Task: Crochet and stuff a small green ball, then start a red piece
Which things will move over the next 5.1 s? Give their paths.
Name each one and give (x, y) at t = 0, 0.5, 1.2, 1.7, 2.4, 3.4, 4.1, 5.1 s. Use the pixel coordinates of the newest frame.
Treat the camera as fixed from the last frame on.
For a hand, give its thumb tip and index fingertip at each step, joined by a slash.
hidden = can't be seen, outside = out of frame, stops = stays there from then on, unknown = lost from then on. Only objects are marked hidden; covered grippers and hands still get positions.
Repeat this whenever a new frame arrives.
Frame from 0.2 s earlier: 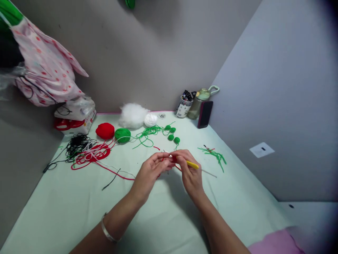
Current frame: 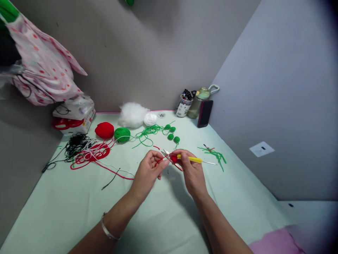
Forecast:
yellow crochet hook: (195, 160) (192, 161) (196, 161) (211, 185) (180, 167) (185, 165) (193, 187) (201, 203)
small red crochet piece: (174, 159) (173, 162) (186, 167) (211, 216) (170, 181) (171, 177) (172, 167) (180, 171)
white yarn strand: (126, 172) (125, 172) (89, 153) (117, 152) (157, 162) (161, 155) (165, 155) (171, 157)
left hand: (170, 159)/(165, 159) (170, 160)/(168, 163) (82, 148)/(80, 151) (123, 168)/(124, 170) (152, 162)/(153, 163) (164, 153)/(168, 154) (174, 161)/(172, 147) (179, 169)/(179, 152)
right hand: (180, 151)/(172, 154) (173, 158)/(174, 157) (186, 163)/(189, 166) (213, 210)/(214, 210) (162, 176)/(164, 178) (169, 169)/(170, 170) (178, 167)/(172, 163) (178, 171)/(171, 172)

